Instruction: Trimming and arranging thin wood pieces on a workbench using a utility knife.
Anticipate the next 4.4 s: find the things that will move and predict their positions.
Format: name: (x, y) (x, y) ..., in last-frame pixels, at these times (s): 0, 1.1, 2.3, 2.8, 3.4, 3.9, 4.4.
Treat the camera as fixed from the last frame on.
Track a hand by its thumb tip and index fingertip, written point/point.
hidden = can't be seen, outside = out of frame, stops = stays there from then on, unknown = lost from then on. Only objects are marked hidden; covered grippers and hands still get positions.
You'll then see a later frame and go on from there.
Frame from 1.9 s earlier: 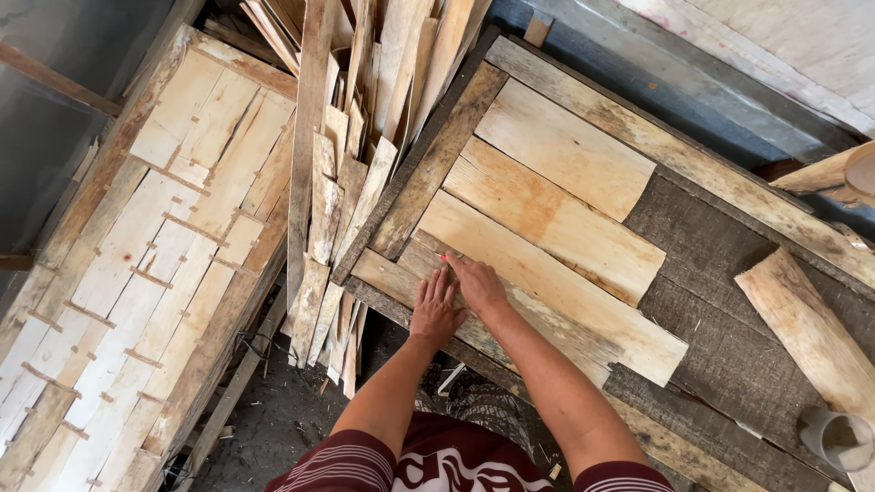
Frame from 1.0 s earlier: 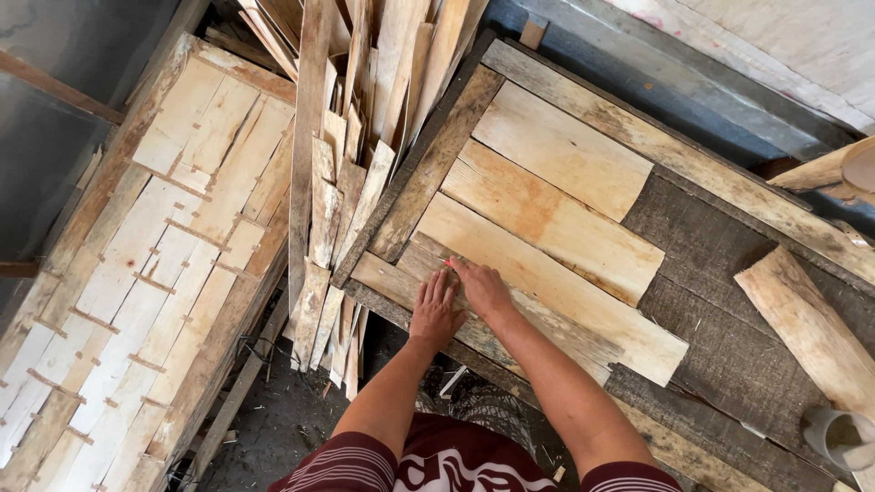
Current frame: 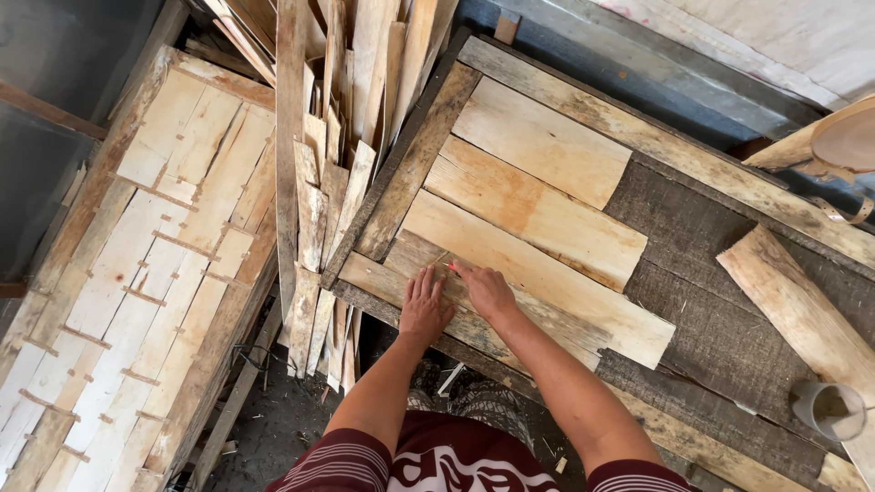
red utility knife: (453, 267) (477, 282) (489, 288) (492, 291) (505, 295) (518, 308) (543, 321)
left hand: (455, 307)/(442, 275) (457, 306)/(442, 274) (463, 314)/(467, 277) stops
right hand: (475, 280)/(456, 259) (499, 297)/(482, 274) (503, 302)/(490, 284) (513, 306)/(495, 284) (527, 316)/(509, 290) (544, 324)/(524, 300) (568, 334)/(546, 310)

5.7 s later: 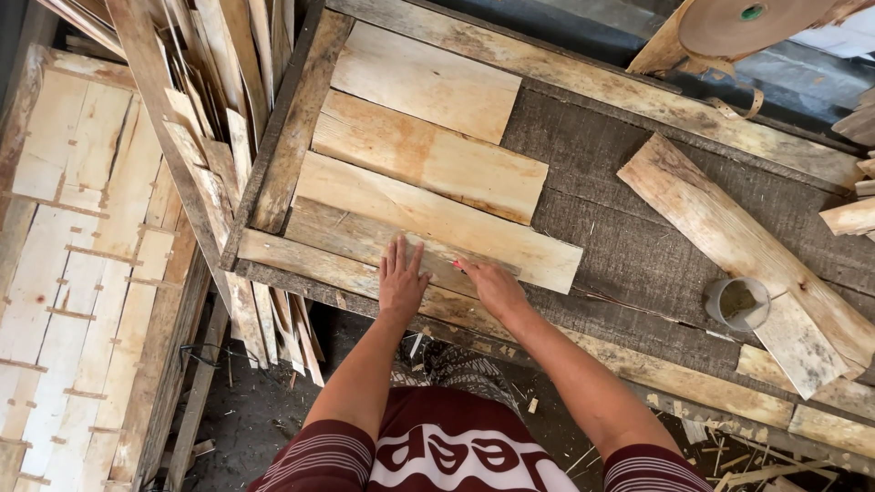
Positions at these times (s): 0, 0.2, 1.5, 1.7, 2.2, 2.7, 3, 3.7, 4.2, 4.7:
red utility knife: (458, 265) (461, 266) (509, 279) (513, 281) (550, 297) (592, 318) (565, 309) stops
weathered grayish veneer strip: (410, 249) (410, 249) (410, 249) (410, 249) (410, 249) (410, 249) (405, 250) (406, 238) (440, 239) (443, 247)
left hand: (429, 273)/(420, 241) (430, 273)/(421, 240) (431, 272)/(423, 241) (431, 273)/(423, 242) (430, 274)/(422, 242) (428, 277)/(411, 249) (424, 279)/(416, 262) (425, 269)/(406, 281) (438, 249)/(443, 249) (442, 244)/(451, 247)
right hand: (482, 275)/(458, 257) (488, 278)/(463, 258) (536, 288)/(505, 270) (542, 292)/(510, 273) (565, 306)/(542, 289) (534, 295)/(537, 280) (465, 266)/(466, 245) (463, 248)/(466, 247) (459, 245)/(453, 251) (463, 243)/(454, 244)

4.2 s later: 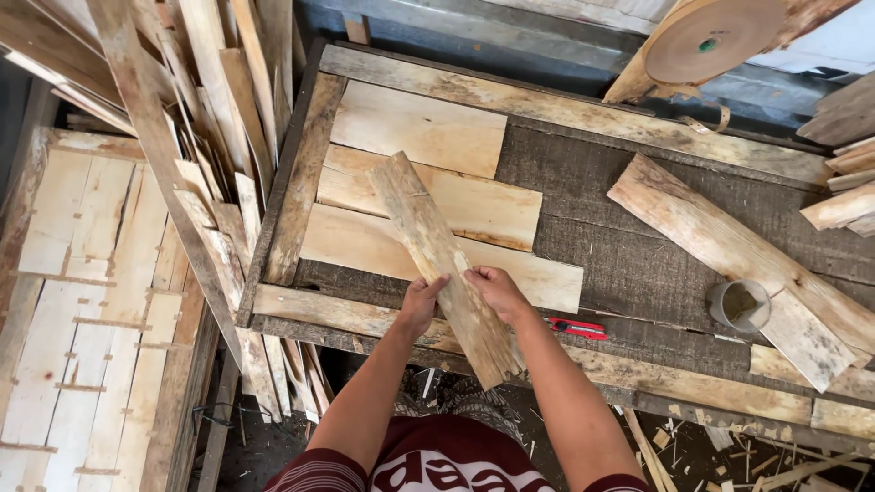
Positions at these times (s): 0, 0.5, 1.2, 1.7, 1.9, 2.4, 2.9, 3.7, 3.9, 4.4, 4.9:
weathered grayish veneer strip: (446, 268) (450, 275) (406, 251) (423, 293) (420, 295) stops
narrow veneer offcut: hidden (442, 211) (489, 250) stops
left hand: (446, 277)/(451, 277) (450, 273)/(458, 275) (438, 280)/(442, 287) (408, 303)/(396, 291) (403, 311)/(383, 282) (399, 310)/(382, 279) stops
right hand: (466, 272)/(461, 278) (469, 270)/(461, 271) (453, 305)/(462, 266) (453, 319)/(450, 281) (449, 320)/(447, 284) (447, 317)/(445, 282) (444, 316)/(445, 281) (444, 314)/(443, 282) (454, 315)/(453, 284) (456, 313)/(458, 284) (459, 312)/(460, 285)

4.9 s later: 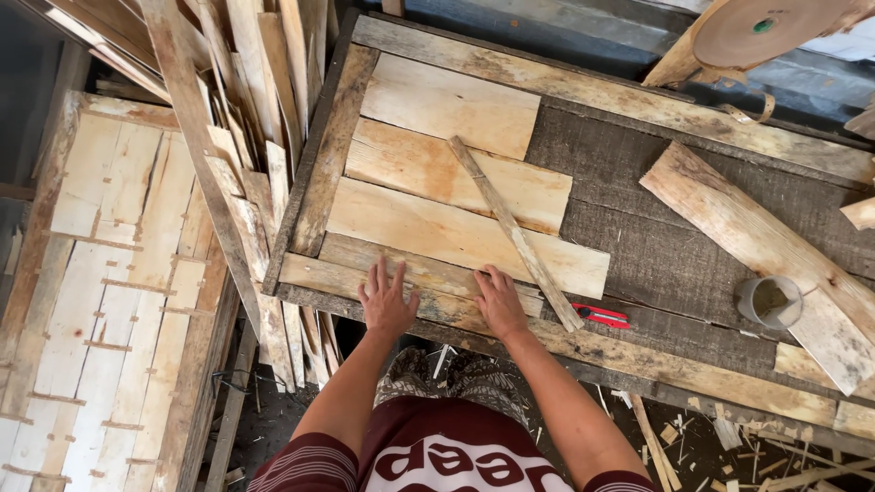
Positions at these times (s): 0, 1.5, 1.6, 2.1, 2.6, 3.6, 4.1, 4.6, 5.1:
narrow veneer offcut: (515, 232) (515, 232) (515, 232) (515, 232) (515, 232) (511, 242) (506, 233) (530, 255) (482, 228)
left hand: (415, 290)/(399, 259) (412, 290)/(388, 242) (412, 290)/(388, 241) (408, 272)/(387, 241) (409, 274)/(390, 230) (429, 272)/(411, 240) (477, 285)/(471, 267) (525, 295)/(519, 281) (475, 268)/(474, 253)
right hand: (476, 300)/(477, 273) (447, 255)/(460, 217) (446, 255)/(460, 218) (446, 256)/(460, 220) (445, 256)/(461, 220) (512, 268)/(529, 243) (530, 265)/(534, 262) (534, 275)/(532, 271) (559, 291)/(557, 282)

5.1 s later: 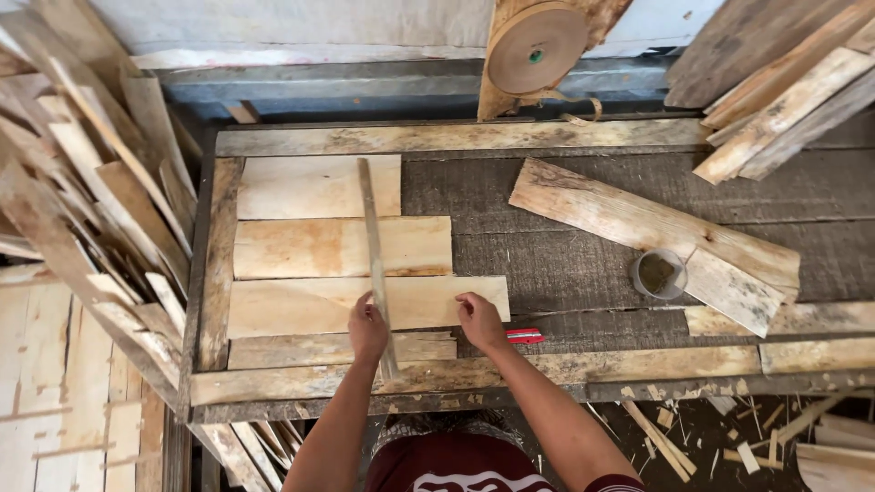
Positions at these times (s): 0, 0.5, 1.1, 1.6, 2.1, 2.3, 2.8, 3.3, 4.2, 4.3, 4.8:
red utility knife: (522, 335) (504, 333) (532, 305) (602, 279) (570, 269) (570, 252) (558, 236) (552, 232) (553, 247) (555, 247) (537, 212)
small translucent plastic cup: (659, 273) (659, 273) (659, 273) (641, 275) (612, 296) (615, 298) (599, 302) stops
long wide veneer sheet with knot: (654, 230) (654, 230) (654, 230) (654, 230) (654, 230) (654, 230) (640, 229) (585, 224) (555, 224) stops
left hand: (378, 307)/(375, 293) (424, 307)/(422, 297) (487, 303)/(483, 297) (526, 297)/(521, 293) (516, 282)/(512, 279) (517, 265)/(512, 260) (516, 193)/(496, 184) (455, 205)/(453, 202) (506, 235)/(494, 207) stops
right hand: (459, 306)/(456, 297) (515, 343)/(509, 325) (542, 316)/(546, 308) (617, 290)/(625, 278) (584, 277)/(592, 265) (582, 260)/(589, 248) (564, 237)/(569, 231) (556, 230)/(559, 224) (545, 245)/(550, 234) (546, 245)/(550, 234) (543, 214)/(547, 197)

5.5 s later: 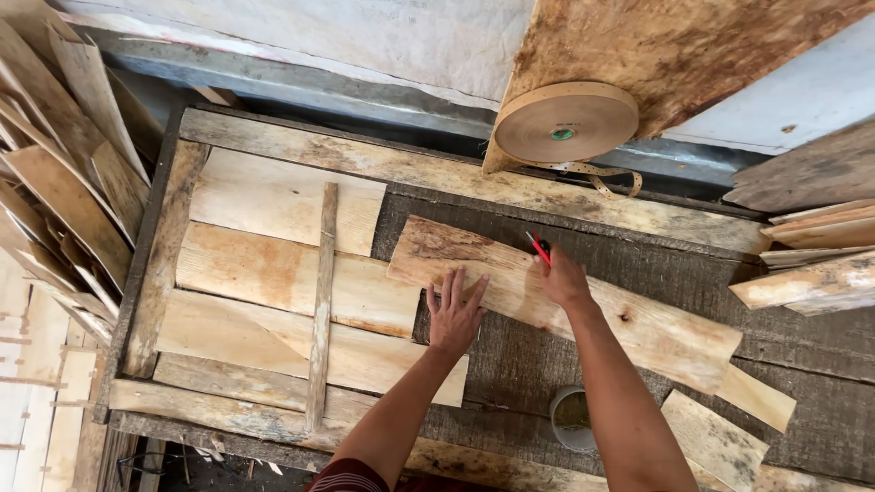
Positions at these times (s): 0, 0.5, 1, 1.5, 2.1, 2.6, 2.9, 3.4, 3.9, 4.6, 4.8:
red utility knife: (541, 249) (528, 211) (525, 208) (525, 209) (548, 225) (585, 255) (563, 273) (524, 287) (499, 283) (490, 273) (490, 272)
long wide veneer sheet with knot: (562, 298) (561, 261) (556, 255) (559, 256) (575, 270) (623, 308) (657, 332) stops
left hand: (484, 309)/(486, 277) (480, 286)/(479, 251) (479, 280)/(474, 244) (482, 277)/(474, 242) (466, 263)/(449, 232) (476, 288)/(461, 257) (482, 305)/(482, 283) (476, 307)/(482, 277) (472, 309)/(482, 272) stops
right hand: (536, 257)/(549, 247) (527, 222)/(537, 218) (524, 219)/(536, 211) (523, 220)/(536, 210) (549, 234)/(552, 225) (584, 264)/(597, 249) (558, 280)/(569, 269) (520, 294)/(524, 293) (493, 297)/(509, 272) (485, 294)/(502, 263) (486, 298)/(502, 263)

